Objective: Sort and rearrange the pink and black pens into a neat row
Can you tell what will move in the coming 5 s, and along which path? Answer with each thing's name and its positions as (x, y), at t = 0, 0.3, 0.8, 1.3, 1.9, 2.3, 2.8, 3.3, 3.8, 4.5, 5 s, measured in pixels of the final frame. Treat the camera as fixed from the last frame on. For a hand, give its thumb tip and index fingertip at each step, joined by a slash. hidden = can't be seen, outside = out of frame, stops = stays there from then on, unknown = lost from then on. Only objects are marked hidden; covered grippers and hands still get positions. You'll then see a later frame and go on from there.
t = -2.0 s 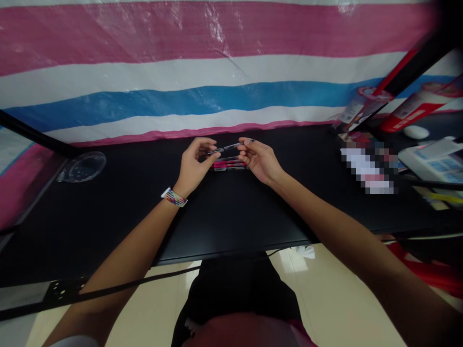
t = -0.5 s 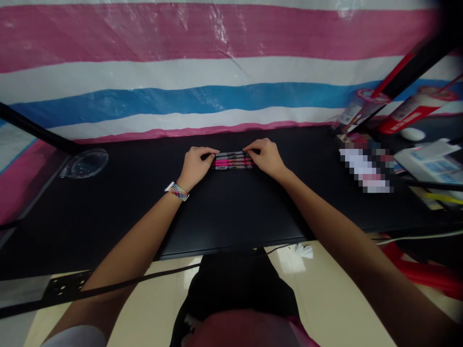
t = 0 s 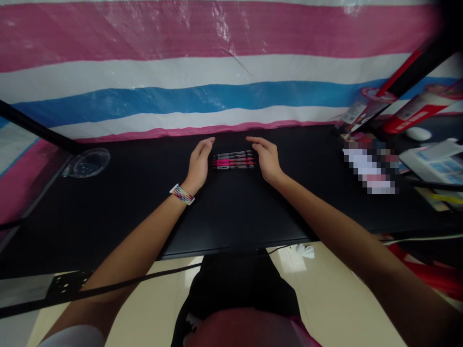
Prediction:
black pen with grey grip: (234, 168) (233, 167) (231, 168) (231, 171) (235, 149) (233, 146) (230, 143) (228, 144) (229, 144) (233, 137) (232, 142)
left hand: (210, 142)/(216, 140) (213, 141)/(221, 142) (203, 140)/(211, 144) (215, 144)/(219, 145) (224, 149)/(224, 149) (221, 147)/(223, 146) (223, 146)/(218, 145) (223, 148)/(214, 144) (209, 136)/(210, 158) (209, 143)/(209, 139) (215, 144)/(212, 149)
right hand: (252, 145)/(245, 140) (249, 150)/(241, 140) (233, 168)/(230, 172) (234, 172)/(227, 174) (244, 145)/(242, 147) (245, 143)/(244, 142) (246, 142)/(245, 139) (246, 141)/(245, 139) (248, 141)/(247, 139) (258, 135)/(258, 132) (250, 143)/(247, 139)

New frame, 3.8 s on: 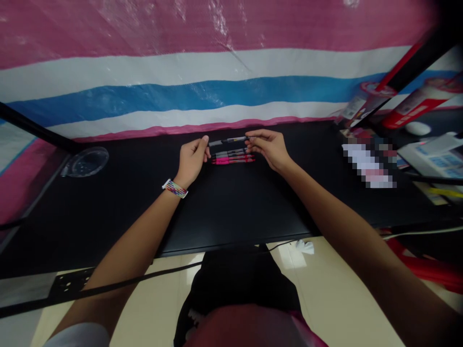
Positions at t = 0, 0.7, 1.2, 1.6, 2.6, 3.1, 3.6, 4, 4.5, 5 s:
left hand: (208, 133)/(209, 155) (207, 140)/(208, 136) (213, 141)/(211, 146) (221, 146)/(213, 133) (217, 146)/(217, 142) (216, 144)/(216, 139) stops
right hand: (247, 137)/(246, 135) (257, 131)/(256, 129) (249, 139)/(246, 135) (247, 140)/(246, 136) (247, 140)/(245, 136) (255, 132)/(240, 134) (252, 132)/(244, 131) (253, 132)/(247, 130) (254, 130)/(246, 131) (247, 135)/(245, 133)

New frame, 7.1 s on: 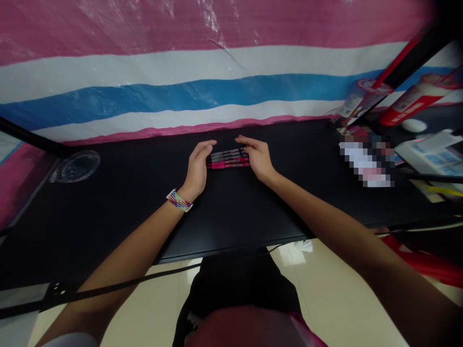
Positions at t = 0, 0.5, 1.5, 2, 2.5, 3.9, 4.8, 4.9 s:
pink pen: (229, 166) (225, 166) (228, 148) (225, 144) stops
left hand: (209, 144)/(215, 143) (207, 144)/(211, 146) (219, 150)/(219, 150) (214, 146)/(215, 148) (202, 136)/(206, 149) (206, 142)/(205, 144) (214, 147)/(210, 146) (211, 143)/(211, 137)
right hand: (245, 150)/(233, 141) (228, 174)/(225, 177) (236, 148)/(232, 148) (238, 142)/(238, 140) (238, 142)/(238, 136) (245, 139)/(245, 134) (240, 143)/(240, 139) (239, 144)/(239, 140)

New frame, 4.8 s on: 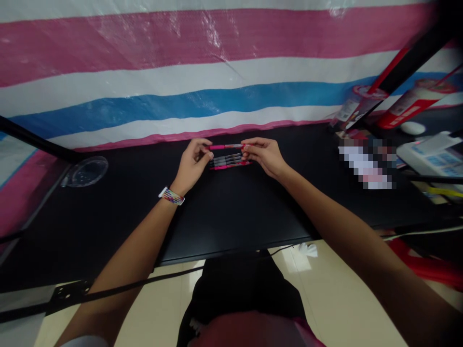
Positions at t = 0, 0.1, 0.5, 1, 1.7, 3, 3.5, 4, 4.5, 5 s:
right hand: (241, 147)/(241, 144) (241, 148)/(241, 144) (239, 148)/(240, 145) (241, 148)/(240, 145) (249, 136)/(234, 139) (250, 132)/(236, 137) (241, 142)/(240, 139) (249, 150)/(236, 150) (250, 153)/(236, 152) (231, 166)/(229, 167)

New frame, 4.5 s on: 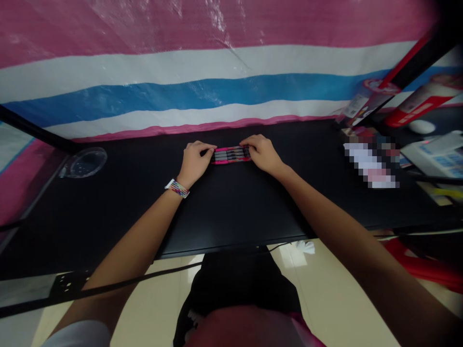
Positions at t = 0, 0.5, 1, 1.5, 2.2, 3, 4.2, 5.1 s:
pink pen: (232, 161) (231, 161) (230, 164) (229, 146) (232, 143) (228, 141) (231, 143) (232, 143)
left hand: (212, 149)/(218, 148) (210, 148)/(216, 148) (211, 146)/(216, 145) (223, 149)/(224, 149) (218, 142)/(215, 149) (208, 134)/(207, 153) (213, 139)/(214, 137) (216, 146)/(217, 143)
right hand: (253, 148)/(238, 147) (233, 161)/(230, 162) (235, 166)/(231, 169) (240, 142)/(239, 144) (243, 142)/(240, 138) stops

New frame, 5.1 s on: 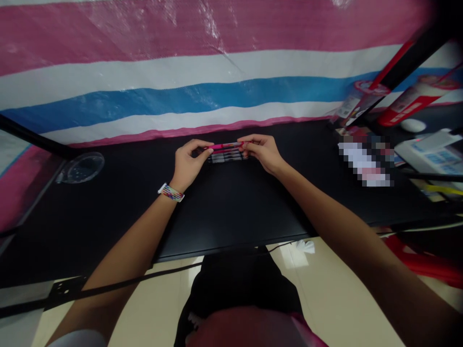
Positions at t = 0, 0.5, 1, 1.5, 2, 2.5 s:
right hand: (241, 145)/(238, 142) (249, 134)/(231, 136) (247, 131)/(232, 132) (247, 129)/(232, 132) (249, 127)/(233, 131) (242, 140)/(237, 137)

